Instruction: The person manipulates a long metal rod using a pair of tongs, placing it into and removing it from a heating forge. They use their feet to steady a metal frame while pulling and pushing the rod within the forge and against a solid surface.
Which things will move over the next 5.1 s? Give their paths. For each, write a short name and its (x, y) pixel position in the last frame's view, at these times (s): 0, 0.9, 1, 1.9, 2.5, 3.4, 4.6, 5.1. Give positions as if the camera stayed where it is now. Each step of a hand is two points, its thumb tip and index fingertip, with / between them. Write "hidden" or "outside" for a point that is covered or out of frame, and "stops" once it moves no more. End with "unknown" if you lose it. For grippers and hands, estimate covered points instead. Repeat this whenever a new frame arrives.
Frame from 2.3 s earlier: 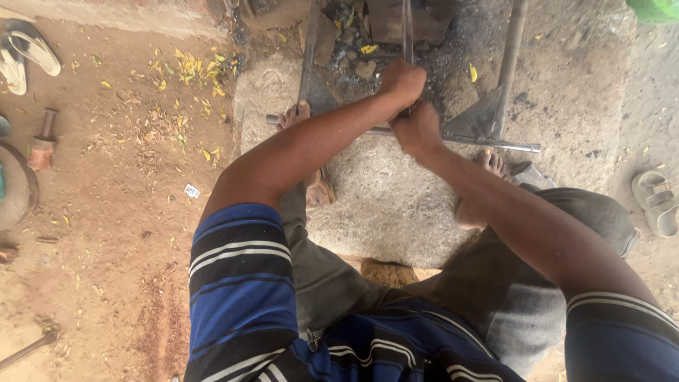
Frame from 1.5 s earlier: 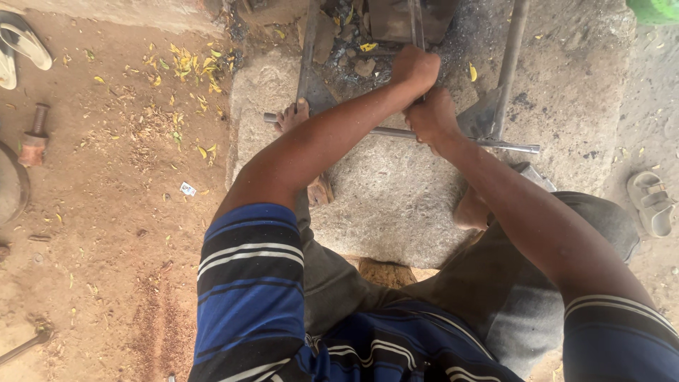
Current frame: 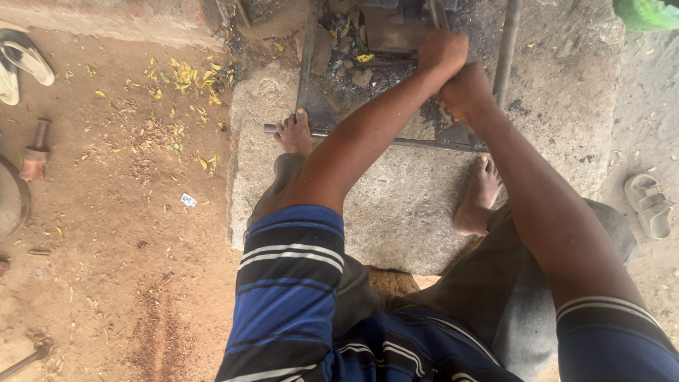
long metal tongs: (438, 16) (426, 8) (426, 9) (418, 20) (408, 28) (397, 45) (398, 42) (409, 33)
left hand: (457, 36)/(450, 45) (446, 19)/(442, 32) (447, 22)/(443, 34) (435, 45)/(429, 53) (423, 61)/(417, 64) (399, 90)/(392, 92) (404, 88)/(398, 94) (419, 69)/(415, 78)
right hand: (441, 91)/(443, 102) (432, 81)/(437, 92) (433, 83)/(438, 94) (420, 96)/(425, 106) (409, 105)/(415, 114) (382, 128)/(383, 130) (387, 128)/(385, 133) (405, 111)/(409, 117)

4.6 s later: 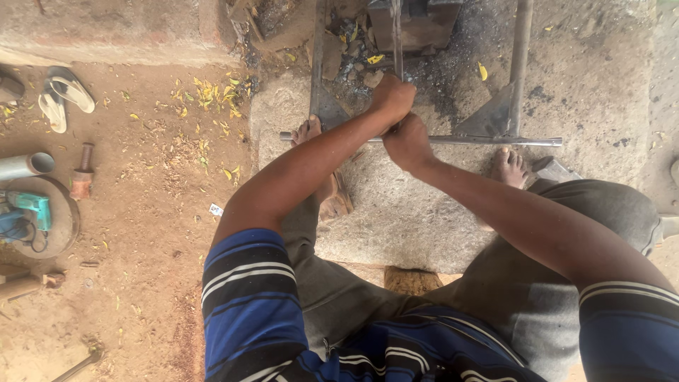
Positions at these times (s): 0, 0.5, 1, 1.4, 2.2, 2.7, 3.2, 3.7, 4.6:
long metal tongs: (398, 45) (409, 34) (417, 29) (424, 26) (435, 12) (425, 14) (415, 16) (391, 25) (370, 48)
left hand: (408, 89)/(403, 95) (422, 69)/(420, 78) (434, 57)/(431, 66) (441, 49)/(435, 56) (457, 28)/(455, 42) (445, 15)/(446, 27) (432, 28)/(433, 38) (412, 46)/(411, 58) (381, 86)/(376, 88)
right hand: (391, 130)/(390, 135) (409, 112)/(413, 118) (416, 102)/(423, 113) (422, 96)/(430, 106) (435, 79)/(440, 88) (425, 70)/(431, 80) (422, 84)/(426, 94) (395, 96)/(400, 106) (369, 131)/(367, 137)

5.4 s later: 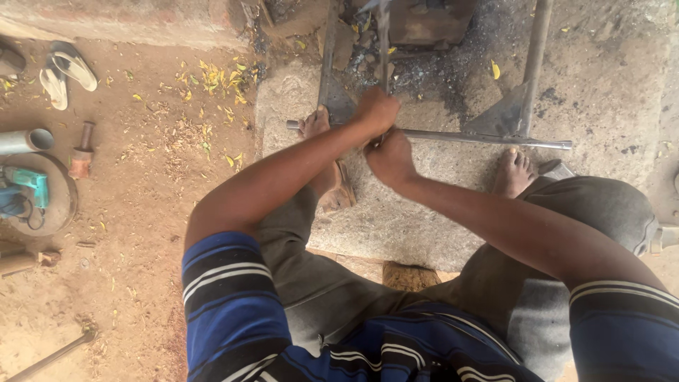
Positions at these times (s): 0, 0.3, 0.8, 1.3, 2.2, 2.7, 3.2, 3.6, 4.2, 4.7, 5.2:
long metal tongs: (384, 53) (397, 38) (408, 30) (419, 23) (448, 9) (446, 8) (438, 11) (432, 15) (430, 20) (418, 24) (409, 30)
left hand: (394, 99)/(387, 106) (402, 76)/(397, 80) (419, 56)/(415, 67) (435, 42)/(429, 55) (468, 22)/(467, 37) (465, 21)/(465, 35) (458, 30)/(454, 38) (453, 39)/(449, 46) (447, 46)/(443, 55) (436, 55)/(431, 62) (423, 62)/(416, 68)
right hand: (369, 144)/(372, 146) (381, 118)/(382, 125) (396, 102)/(399, 110) (408, 91)/(415, 102) (449, 80)/(452, 89) (443, 75)/(450, 85) (445, 87)/(447, 98) (441, 94)/(448, 106) (438, 103)/(440, 108) (418, 101)/(423, 112) (407, 107)/(407, 112)

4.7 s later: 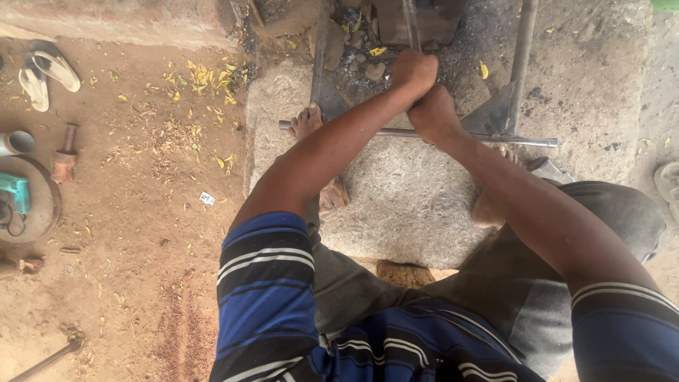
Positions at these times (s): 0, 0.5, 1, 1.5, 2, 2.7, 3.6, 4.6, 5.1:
long metal tongs: (412, 29) (403, 35) (395, 39) (388, 44) (406, 36) (423, 22) (441, 8) (435, 5) (441, 3)
left hand: (429, 59)/(424, 66) (417, 66)/(410, 72) (402, 76)/(397, 80) (394, 87)/(386, 85) (420, 66)/(416, 75) (437, 41)/(434, 50) (459, 19)/(458, 35) (457, 19)/(453, 34) (463, 15)/(458, 29)
right hand: (412, 105)/(417, 116) (401, 111)/(401, 117) (387, 117)/(384, 124) (380, 131)/(379, 137) (406, 109)/(407, 115) (425, 95)/(429, 107) (445, 76)/(447, 85) (438, 73)/(442, 83) (447, 73)/(448, 80)

